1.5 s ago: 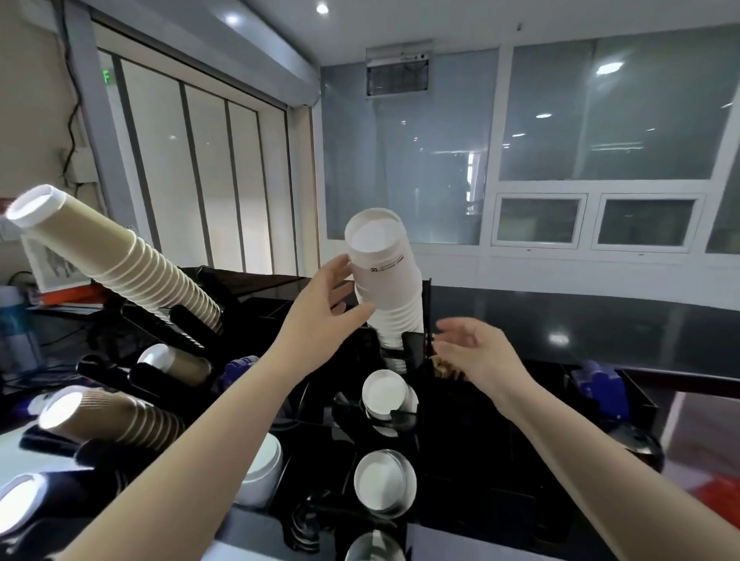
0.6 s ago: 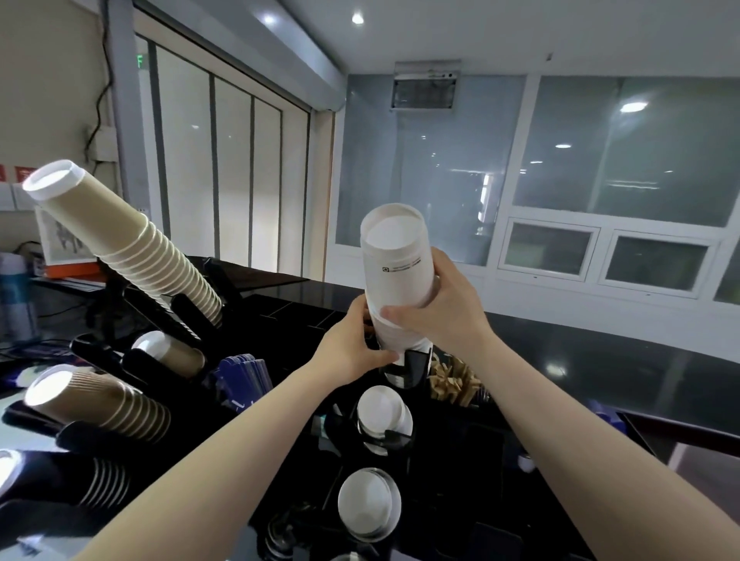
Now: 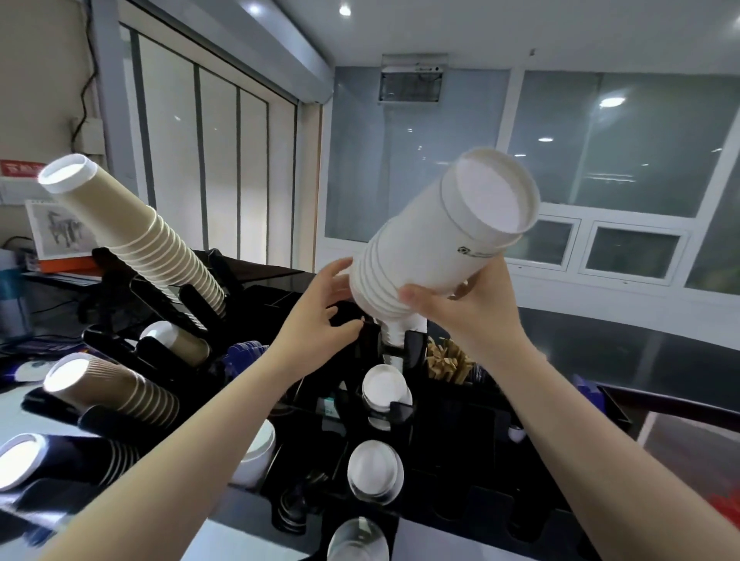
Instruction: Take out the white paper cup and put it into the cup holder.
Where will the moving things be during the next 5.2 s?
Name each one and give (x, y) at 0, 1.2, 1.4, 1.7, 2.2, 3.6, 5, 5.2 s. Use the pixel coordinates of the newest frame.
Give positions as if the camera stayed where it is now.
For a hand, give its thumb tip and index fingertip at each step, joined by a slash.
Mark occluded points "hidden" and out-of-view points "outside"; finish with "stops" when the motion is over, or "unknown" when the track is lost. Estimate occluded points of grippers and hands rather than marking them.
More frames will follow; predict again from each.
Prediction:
stack of white paper cups: (439, 239) (387, 360) (387, 360) (387, 360) (387, 360) (387, 360) (385, 364) (382, 364)
stack of white paper cups: (395, 305) (395, 305) (395, 305) (386, 288) (417, 274) (366, 425) (366, 466) (366, 466)
left hand: (361, 324)/(358, 264) (333, 376)/(338, 327) (328, 346)/(335, 299) (352, 328)/(358, 275) (384, 331)/(382, 294) (353, 474)/(336, 382) (336, 397)/(351, 356) (350, 407)/(368, 362)
right hand: (396, 292)/(433, 231) (410, 321)/(416, 306) (394, 319)/(414, 277) (370, 326)/(389, 280) (384, 308)/(411, 264) (360, 448)/(397, 359) (368, 410)/(386, 355) (363, 402)/(387, 350)

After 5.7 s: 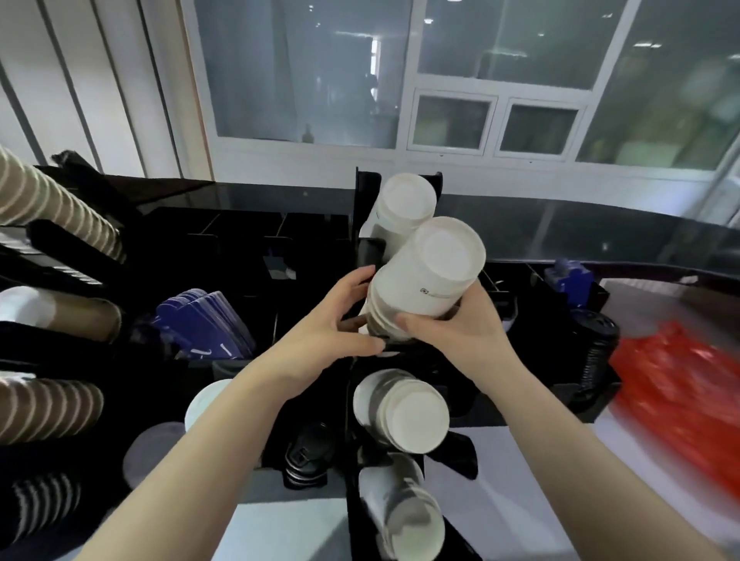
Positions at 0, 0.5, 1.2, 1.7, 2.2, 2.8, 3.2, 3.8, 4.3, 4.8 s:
stack of white paper cups: (425, 275) (448, 317) outside (412, 536) (403, 522) (403, 522) (403, 522) (403, 522) (403, 522) hidden
short stack of white paper cups: hidden hidden (407, 299) (407, 299) (407, 299) (400, 296) (393, 286) (409, 275) (432, 298) (475, 535)
left hand: (382, 347)/(385, 270) (368, 357)/(351, 271) (289, 543)/(296, 494) outside/(260, 533) (273, 503)/(285, 474) (367, 336)/(347, 286) (367, 291)/(374, 299) (352, 307)/(369, 281) (350, 315)/(372, 297) (355, 501)/(374, 477)
right hand: (395, 318)/(413, 262) (387, 379)/(414, 312) outside/(538, 518) outside/(422, 485) (427, 522)/(426, 480) (390, 330)/(422, 272) (374, 334)/(379, 278) (381, 318)/(392, 275) (437, 346)/(477, 243) outside/(533, 493)

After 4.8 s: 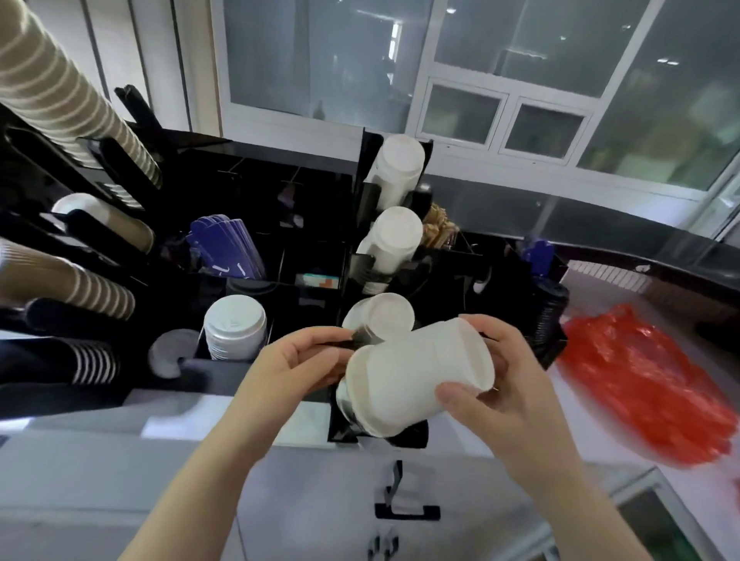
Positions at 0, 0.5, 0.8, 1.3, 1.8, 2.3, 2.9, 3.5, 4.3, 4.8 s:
short stack of white paper cups: (419, 372) (374, 398) (373, 402) (379, 399) stops
left hand: (340, 352)/(354, 337) (286, 359)/(302, 341) (291, 354)/(307, 337) (308, 301)/(324, 287) (374, 259)/(365, 219) (365, 267)/(368, 231) (258, 236)/(264, 180) outside outside/(15, 37) outside
right hand: (438, 401)/(454, 325) (369, 429)/(370, 367) (365, 432)/(369, 368) (411, 300)/(423, 271) (370, 254)/(402, 214) (372, 256)/(396, 216) (302, 217)/(295, 186) outside/(47, 28) (12, 104)/(42, 61) outside

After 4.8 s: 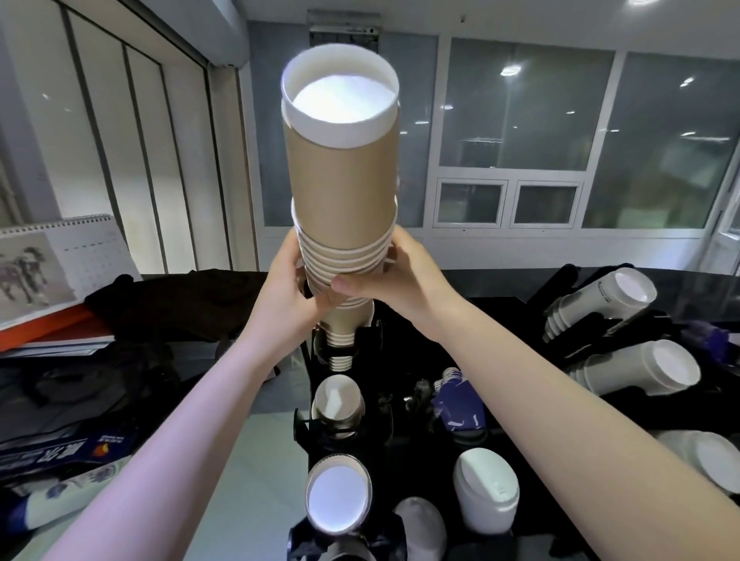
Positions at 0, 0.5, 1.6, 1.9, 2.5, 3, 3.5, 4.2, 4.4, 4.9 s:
stack of brown paper cups: (343, 179) (352, 238) (341, 370) (343, 370) (329, 370) stops
stack of white cup lids: (488, 480) (488, 480) (488, 480) (488, 480) (488, 480) (488, 480) (481, 480) (490, 465) (490, 461) (408, 501)
left hand: (362, 278)/(339, 221) (349, 360)/(316, 261) (326, 415)/(323, 349) (335, 418)/(328, 354) (433, 453)/(420, 355) outside/(548, 496) outside/(474, 515) outside/(473, 515) outside/(448, 515) outside/(402, 539)
right hand: (334, 290)/(351, 231) (321, 357)/(329, 292) (321, 422)/(339, 343) (322, 422)/(346, 353) (463, 424)/(454, 391) (562, 503)/(548, 472) (480, 511)/(481, 450) (488, 498)/(489, 432) (486, 497)/(490, 426) (414, 541)/(396, 464)

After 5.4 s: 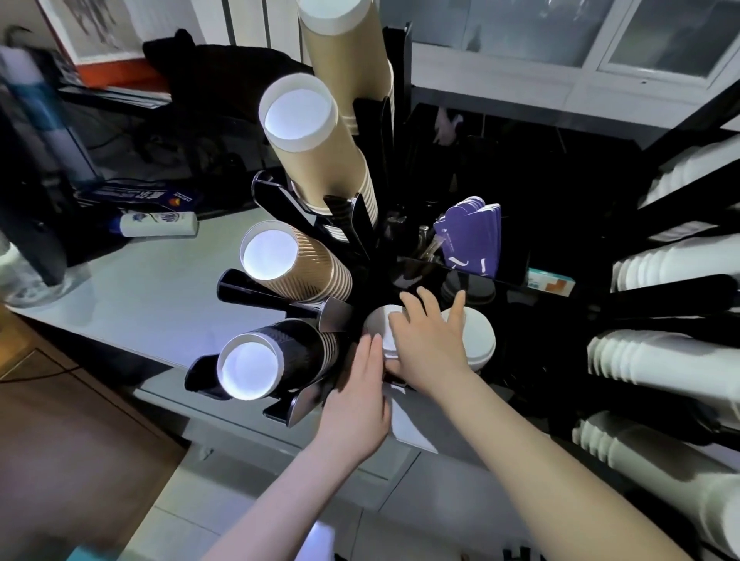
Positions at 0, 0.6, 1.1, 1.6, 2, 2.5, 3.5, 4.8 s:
stack of white cup lids: (472, 335) (470, 333) (474, 331) (469, 336) (466, 334) (406, 317) (396, 326) hidden
left hand: (383, 389)/(378, 328) (403, 384)/(412, 330) (402, 387)/(406, 337) (399, 388)/(402, 339) (405, 383)/(402, 330) (396, 381)/(378, 313) (408, 383)/(411, 338) outside
right hand: (391, 351)/(398, 318) (436, 351)/(467, 313) (443, 349)/(469, 314) (449, 354)/(464, 324) (445, 348)/(475, 298) (388, 338)/(400, 298) (439, 356)/(447, 329) outside

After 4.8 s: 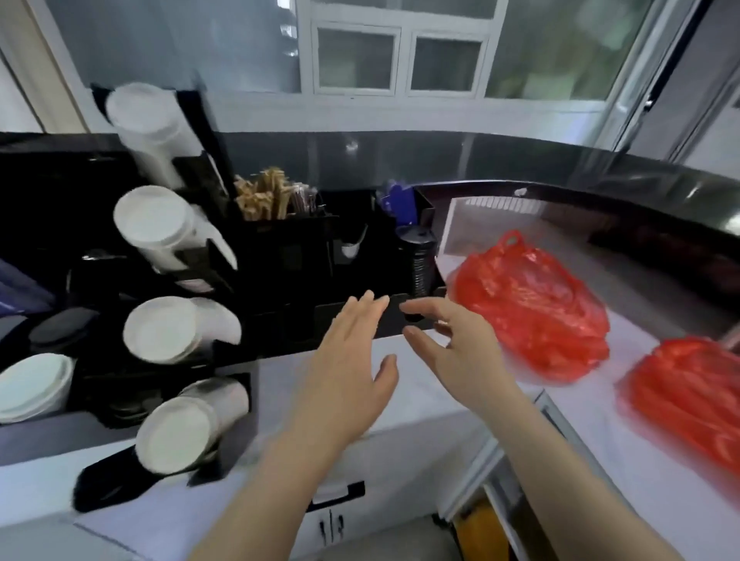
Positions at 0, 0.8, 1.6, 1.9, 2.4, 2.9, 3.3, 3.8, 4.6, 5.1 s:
stack of black cup lids: (416, 244) (416, 236) (428, 214) (371, 250) (357, 281) (361, 292) (364, 300) (364, 300) (364, 300) hidden
stack of black cup lids: hidden hidden (422, 260) (422, 260) (422, 260) (422, 260) (422, 260) (414, 265) (404, 233) (295, 276)
left hand: (393, 346)/(388, 284) (381, 283)/(347, 259) (378, 293)/(342, 263) (349, 300)/(317, 265) (341, 305)/(311, 274) (347, 309)/(320, 278) (355, 308)/(339, 275) (376, 318)/(363, 282) (365, 319)/(351, 279) (310, 335)/(267, 297)
right hand: (405, 328)/(399, 305) (400, 255)/(414, 212) (418, 235)/(420, 198) (363, 277)/(360, 236) (355, 306)/(348, 264) (361, 313)/(349, 289) (375, 303)/(360, 292) (408, 279)/(411, 240) (399, 259)/(403, 216) (297, 304)/(289, 258)

